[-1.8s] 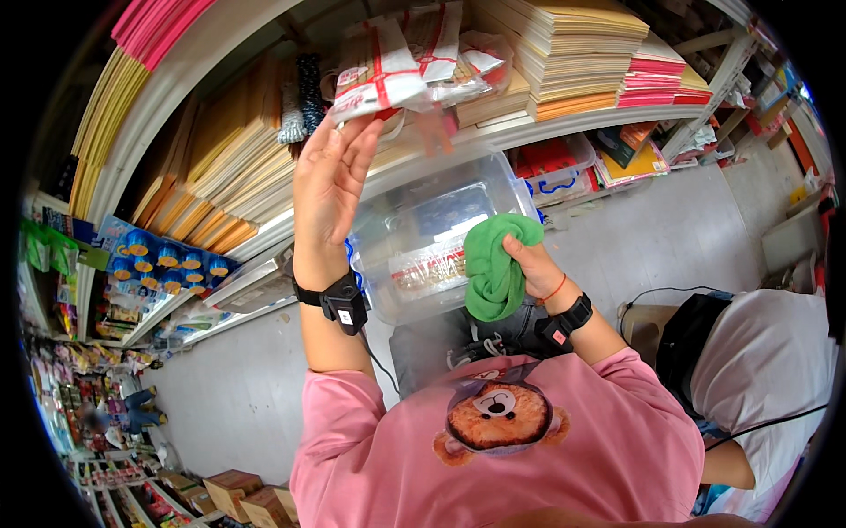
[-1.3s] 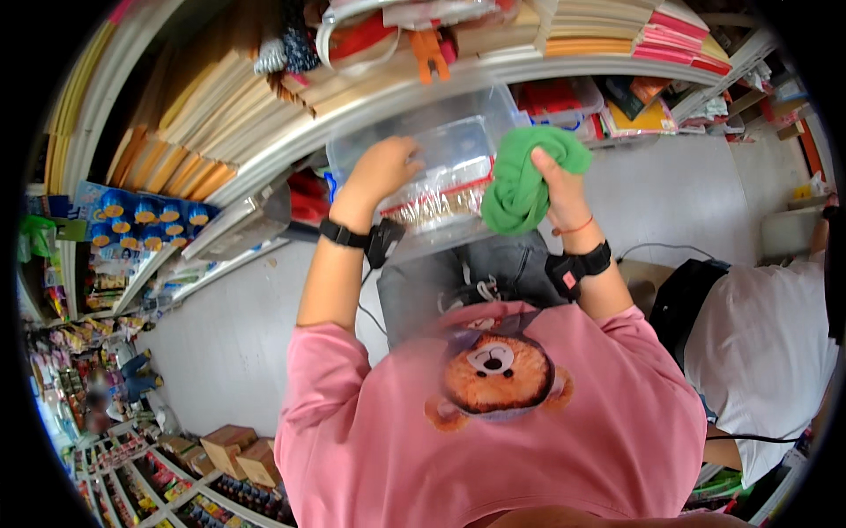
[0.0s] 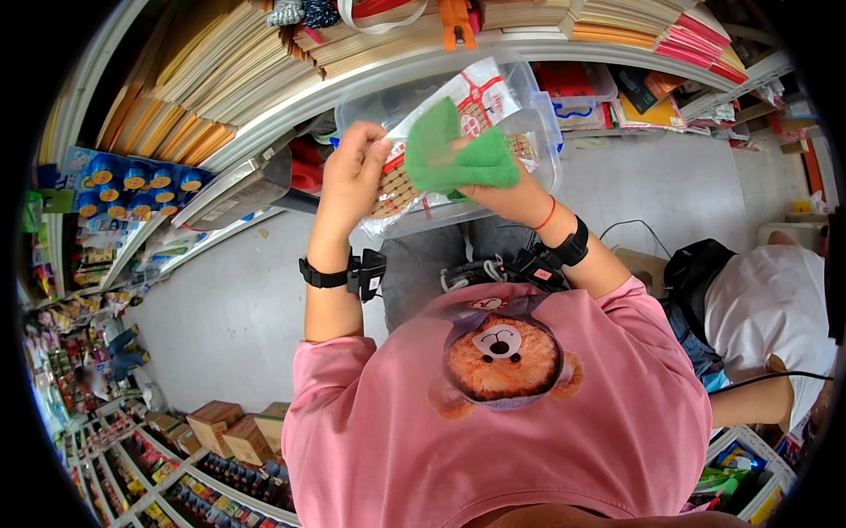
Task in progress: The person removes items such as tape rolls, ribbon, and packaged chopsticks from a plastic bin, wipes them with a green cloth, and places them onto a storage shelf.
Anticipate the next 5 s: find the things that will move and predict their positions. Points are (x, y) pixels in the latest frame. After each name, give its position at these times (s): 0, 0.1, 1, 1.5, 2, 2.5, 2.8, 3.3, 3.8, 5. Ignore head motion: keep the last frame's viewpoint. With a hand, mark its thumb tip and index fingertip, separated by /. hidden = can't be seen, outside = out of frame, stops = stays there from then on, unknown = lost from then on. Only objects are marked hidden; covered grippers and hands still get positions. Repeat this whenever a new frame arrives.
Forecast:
green cloth: (456, 156) (456, 160) (498, 192) (514, 171) (513, 171) (517, 168) (520, 163) (521, 154) (463, 171) (502, 203)
red and white chopstick pack: (426, 148) (425, 141) (484, 133) (511, 61) outside outside stops
red and white chopstick pack: hidden hidden hidden (450, 176) (450, 176) (450, 176) (450, 176) (443, 130) (448, 158) (508, 122)
left hand: (387, 144)/(384, 141) (373, 144)/(371, 141) (412, 160)/(410, 154) (396, 148)/(394, 135) outside (430, 127)/(422, 112) (417, 184)/(407, 165) (383, 144)/(371, 137) (418, 192)/(422, 171) (428, 151)/(431, 140)
right hand: (455, 176)/(439, 160) (458, 179)/(441, 165) (506, 143)/(493, 121) (543, 147)/(518, 123) (538, 149)/(514, 131) (534, 143)/(522, 128) (542, 139)/(523, 123) (539, 134)/(531, 116) (462, 186)/(458, 162) (497, 168)/(490, 137)

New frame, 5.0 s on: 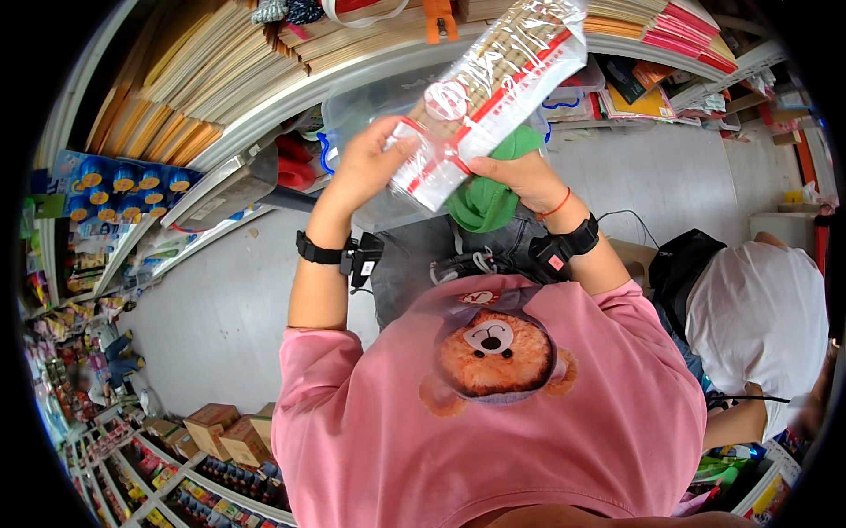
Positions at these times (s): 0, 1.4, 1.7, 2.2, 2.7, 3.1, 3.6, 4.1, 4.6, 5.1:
green cloth: (489, 193) (555, 117) (516, 144) (503, 153) (493, 158) (503, 185) (521, 159) (537, 137) stops
red and white chopstick pack: outside outside outside outside (347, 61) (460, 145) (467, 119) (436, 122) (440, 121) (429, 113)
red and white chopstick pack: (486, 103) (458, 162) (451, 168) stops
left hand: (414, 143)/(416, 132) (404, 192)/(396, 176) (423, 155)/(413, 145) outside (297, 147)/(307, 154) (377, 192)/(356, 193) (381, 159)/(376, 141) (372, 127)/(369, 112) (382, 136)/(381, 109) (418, 144)/(416, 126)
right hand: (483, 157)/(476, 128) (531, 119)/(543, 98) (499, 144)/(506, 123) (488, 154)/(490, 127) (485, 155)/(484, 127) (511, 137)/(505, 121) (544, 115)/(531, 105) (557, 110)/(547, 102) (549, 114)/(547, 104) (543, 114)/(539, 104)

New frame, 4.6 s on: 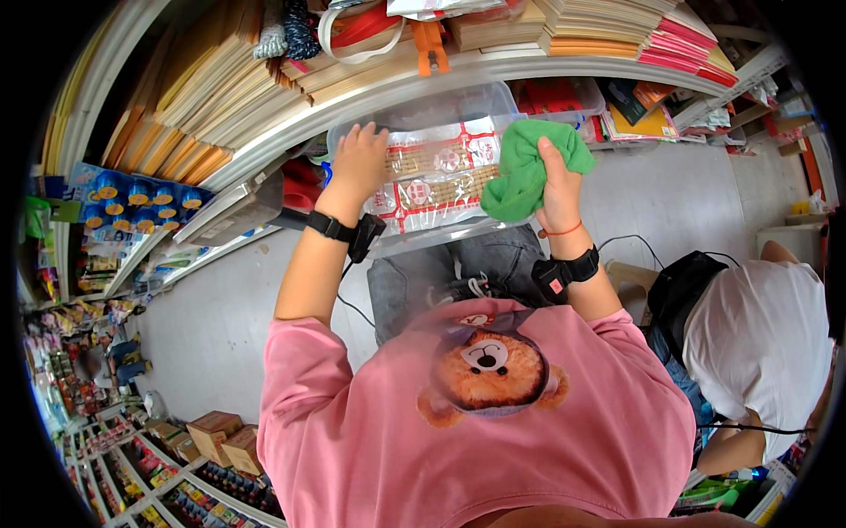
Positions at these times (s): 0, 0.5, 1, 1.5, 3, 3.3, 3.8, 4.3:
green cloth: (529, 168) (525, 167) (524, 168) (510, 184) (537, 159) (534, 161) stops
red and white chopstick pack: outside outside outside (448, 17) (427, 187) (432, 184) (422, 204) (422, 204)
left hand: (384, 164)/(383, 137) (417, 172)/(415, 154) (474, 11)/outside (414, 139)/(417, 114) (371, 191)/(370, 182) (385, 196)/(386, 182) (440, 207)/(433, 190) outside
right hand: (540, 142)/(539, 132) (534, 143)/(531, 132) (529, 144)/(527, 133) (536, 150)/(514, 141) (539, 138)/(538, 126) (534, 139)/(532, 126) (530, 142)/(532, 131) (520, 147)/(524, 132)

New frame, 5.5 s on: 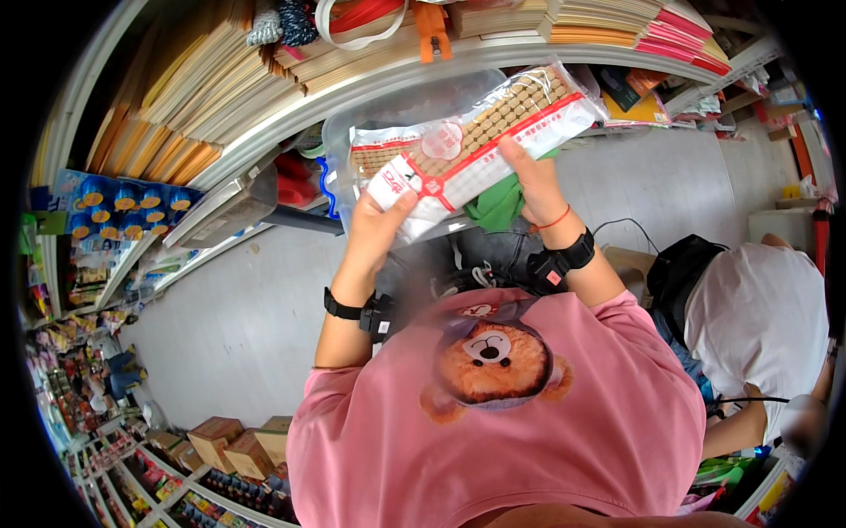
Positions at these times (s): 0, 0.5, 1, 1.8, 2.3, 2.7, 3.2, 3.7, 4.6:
green cloth: (500, 201) (501, 145) (517, 154) stops
red and white chopstick pack: (478, 145) (440, 156) (409, 142) (425, 140) (440, 131) stops
red and white chopstick pack: outside outside outside outside outside outside outside outside (416, 56)
left hand: (409, 192)/(403, 167) (387, 182)/(384, 163) (332, 156)/(326, 143) (400, 189)/(383, 175) (413, 170)/(407, 149) (425, 1)/outside outside outside (324, 134)/(290, 112)
right hand: (510, 138)/(504, 122) (477, 153)/(481, 131) (504, 147)/(504, 132) (514, 142)/(515, 130) (510, 144)/(511, 130) (511, 145)/(510, 132) (507, 147)/(507, 134) (505, 148)/(506, 131) (517, 140)/(517, 126)

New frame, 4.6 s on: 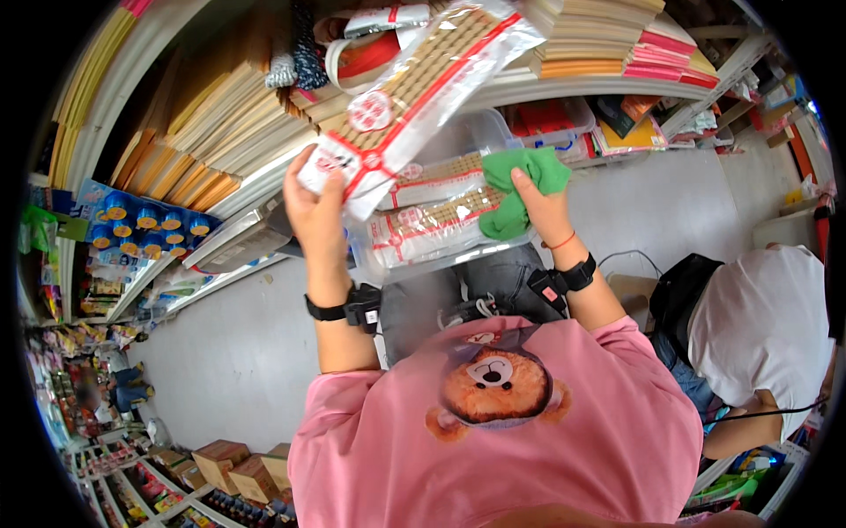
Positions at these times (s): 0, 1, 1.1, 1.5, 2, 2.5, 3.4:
red and white chopstick pack: (412, 103) (445, 226) stops
red and white chopstick pack: (387, 17) (387, 17) (387, 17) (387, 17) outside (394, 36) (405, 183)
left hand: (335, 172)/(304, 150) (408, 241)/(409, 216) (412, 250)/(410, 230) (425, 241)/(419, 225) (376, 42)/(354, 24) (304, 94)/(312, 89) (325, 175)/(320, 158)
right hand: (513, 175)/(514, 161) (511, 178)/(515, 168) (513, 177)/(517, 167) (509, 178)/(508, 168) (506, 181)/(506, 171) (505, 183)/(505, 172) (537, 178)/(534, 166)

